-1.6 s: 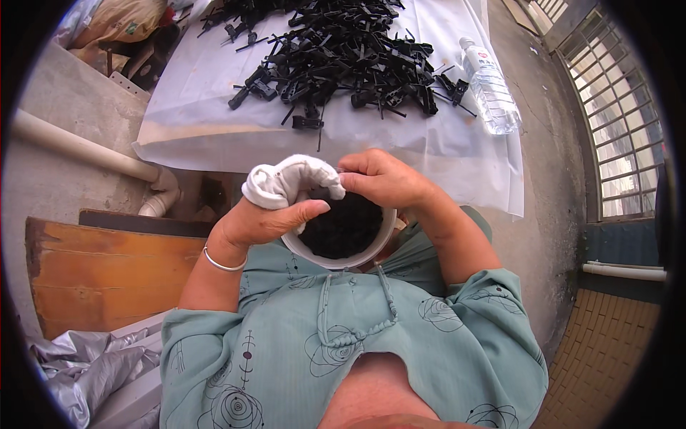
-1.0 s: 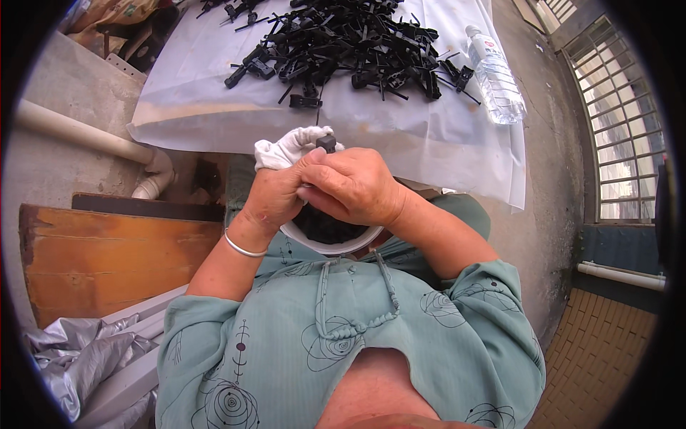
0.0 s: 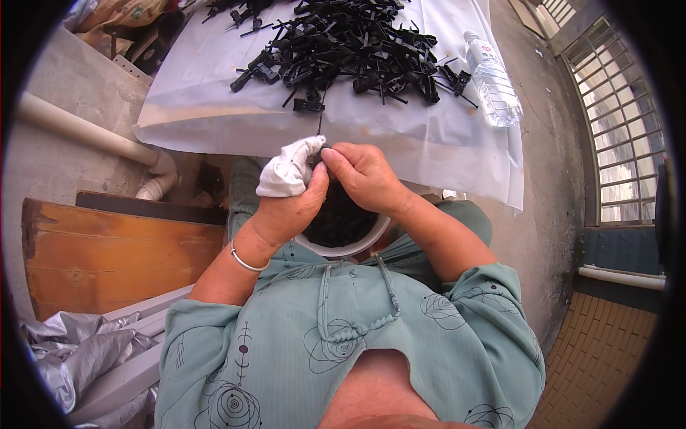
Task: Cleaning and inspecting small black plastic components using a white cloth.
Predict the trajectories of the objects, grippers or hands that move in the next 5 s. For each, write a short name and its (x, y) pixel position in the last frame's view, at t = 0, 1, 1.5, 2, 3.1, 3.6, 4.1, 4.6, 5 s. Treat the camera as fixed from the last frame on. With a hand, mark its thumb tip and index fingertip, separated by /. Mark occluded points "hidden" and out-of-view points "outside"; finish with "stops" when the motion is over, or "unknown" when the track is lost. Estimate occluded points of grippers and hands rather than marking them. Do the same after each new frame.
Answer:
white cloth: (287, 169) (282, 163) (303, 208) (278, 193) (277, 156) (282, 160) (269, 148) (285, 155) (281, 156)
black plastic component: (318, 157) (304, 158) hidden hidden hidden hidden hidden hidden hidden
black plastic component: hidden hidden hidden (301, 191) (317, 152) (319, 147) (299, 137) (308, 147) (303, 149)
left hand: (322, 163)/(321, 139) (311, 166)/(315, 150) (319, 220)/(317, 208) (294, 200)/(299, 188) (312, 148)/(316, 132) (320, 159)/(319, 138) (307, 147)/(300, 122) (313, 155)/(323, 137) (309, 158)/(316, 138)
right hand: (323, 153)/(326, 163) (311, 160)/(319, 162) (321, 172)/(337, 175) (324, 171)/(336, 170) (319, 178)/(332, 165) (323, 153)/(333, 162) (329, 153)/(333, 153) (323, 152)/(332, 152) (310, 150)/(319, 167)

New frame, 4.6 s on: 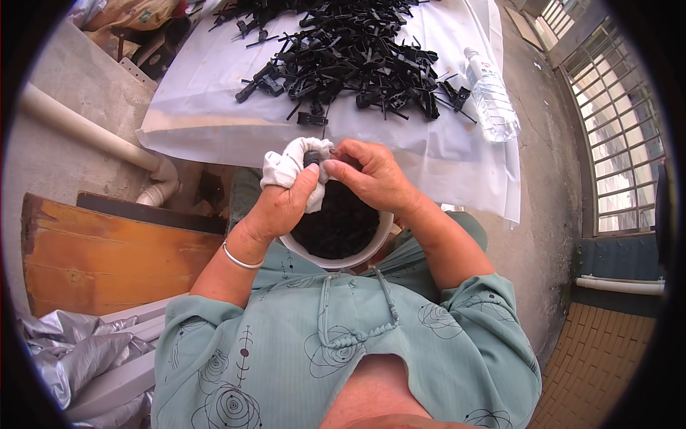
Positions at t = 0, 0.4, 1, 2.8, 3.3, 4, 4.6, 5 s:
white cloth: (289, 166) (286, 168) (282, 169) (284, 146) (296, 148) (305, 157) (298, 140) (308, 148)
black plastic component: (312, 119) (312, 119) (312, 119) (317, 135) (321, 142) (326, 146) hidden hidden
black plastic component: hidden hidden hidden (360, 95) (360, 95) (360, 95) (339, 118) (347, 146)
left hand: (317, 167)/(326, 150) (312, 170)/(319, 151) (319, 177)/(320, 153) (321, 144)/(319, 122) (321, 152)/(334, 136) (330, 157)/(335, 137) (336, 137)/(327, 117) (340, 147)/(343, 133)
right hand: (326, 164)/(335, 165) (313, 163)/(322, 179) (341, 105)/(351, 114) (328, 135)/(326, 150) (331, 143)/(337, 142) (329, 148)/(333, 161) (353, 142)/(361, 153) (345, 131)/(359, 133)

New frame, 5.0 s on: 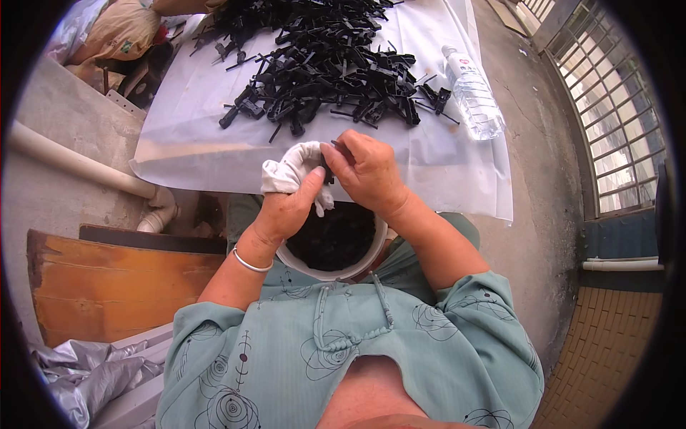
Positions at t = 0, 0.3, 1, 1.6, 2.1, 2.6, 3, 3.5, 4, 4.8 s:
white cloth: (292, 169) (286, 170) (283, 165) (290, 171) (298, 183) (301, 152) (303, 159) (296, 166) stops
black plastic component: (328, 164) (319, 156) (305, 159) (312, 165) (321, 178) hidden hidden hidden hidden hidden
black plastic component: hidden hidden hidden hidden hidden (334, 146) (342, 160) (329, 157) (319, 165) (318, 160)
left hand: (323, 165)/(326, 150) (320, 169)/(318, 150) (307, 162)/(312, 143) (318, 176)/(326, 156) (327, 185)/(330, 163) (329, 148)/(328, 130) (338, 164)/(341, 144) (334, 168)/(329, 143) (322, 167)/(328, 144) (325, 171)/(331, 152)
right hand: (326, 149)/(341, 149) (322, 162)/(332, 172) (327, 173)/(332, 163) (323, 166)/(331, 174) (331, 176)/(340, 182) (347, 169)/(354, 169) (339, 144)/(348, 146) (333, 158)/(337, 174) (331, 169)/(334, 160) (332, 166)/(337, 174)

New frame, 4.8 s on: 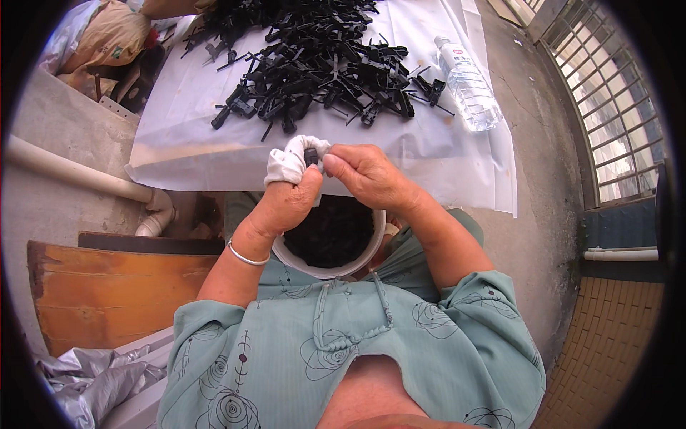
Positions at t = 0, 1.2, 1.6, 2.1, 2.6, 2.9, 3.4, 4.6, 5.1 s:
black plastic component: hidden hidden hidden hidden hidden hidden hidden (332, 175) (327, 157)
left hand: (319, 167)/(324, 148) (331, 169)/(332, 143) (326, 168)/(327, 146) (327, 163)/(323, 138) (319, 168)/(331, 145) (321, 166)/(328, 146) (321, 172)/(325, 151) (324, 160)/(337, 164) (329, 169)/(328, 146)
right hand: (326, 162)/(332, 170) (347, 169)/(345, 143) (335, 150)/(344, 155) (326, 156)/(330, 166) (325, 168)/(332, 165) (327, 163)/(335, 169) (324, 162)/(325, 180) (337, 154)/(328, 148) (328, 154)/(341, 163)

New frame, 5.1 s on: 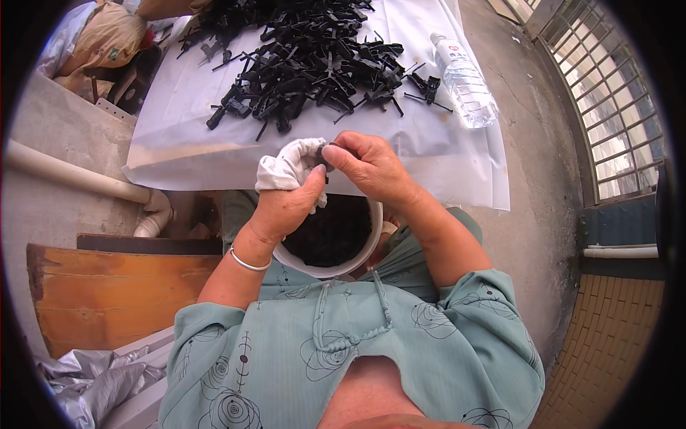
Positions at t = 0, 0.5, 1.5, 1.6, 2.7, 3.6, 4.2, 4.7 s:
white cloth: (287, 166) (288, 172) (285, 166) (287, 168) (276, 168) (283, 164) (270, 159) (283, 162)
black plastic component: (323, 157) (313, 160) (309, 160) (311, 162) hidden hidden hidden hidden
black plastic component: hidden hidden hidden hidden (333, 120) (318, 153) (296, 147) (306, 157)
left hand: (324, 169)/(324, 146) (317, 168)/(314, 146) (308, 162)/(314, 143) (311, 165)/(319, 145) (310, 159)/(311, 143) (320, 164)/(319, 142) (302, 153)/(298, 128) (312, 165)/(322, 146)
right hand: (323, 153)/(336, 162) (319, 155)/(328, 168) (323, 166)/(327, 161) (321, 167)/(326, 164) (351, 129)/(353, 124) (323, 153)/(333, 165) (323, 163)/(326, 159) (320, 157)/(327, 158)

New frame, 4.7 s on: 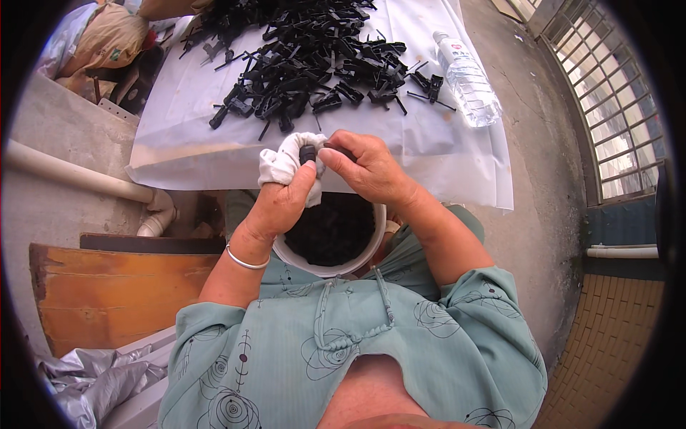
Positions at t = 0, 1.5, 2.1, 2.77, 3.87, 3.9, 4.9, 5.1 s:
black plastic component: (327, 102) (327, 150) (316, 148) (314, 153) hidden hidden hidden hidden
black plastic component: (349, 93) (349, 93) (349, 93) (349, 93) (333, 136) (331, 137) (322, 152) (315, 157)
left hand: (314, 164)/(324, 144) (321, 154)/(325, 134) (317, 156)/(316, 135) (318, 165)/(328, 144) (326, 146)/(318, 127) (325, 144)/(317, 126) (322, 161)/(320, 138) (318, 164)/(319, 142)
right hand: (322, 155)/(329, 157) (323, 139)/(334, 149) (318, 146)/(321, 163) (325, 156)/(331, 150) (344, 152)/(353, 157) (340, 155)/(349, 161) (324, 151)/(325, 167) (318, 151)/(317, 167)

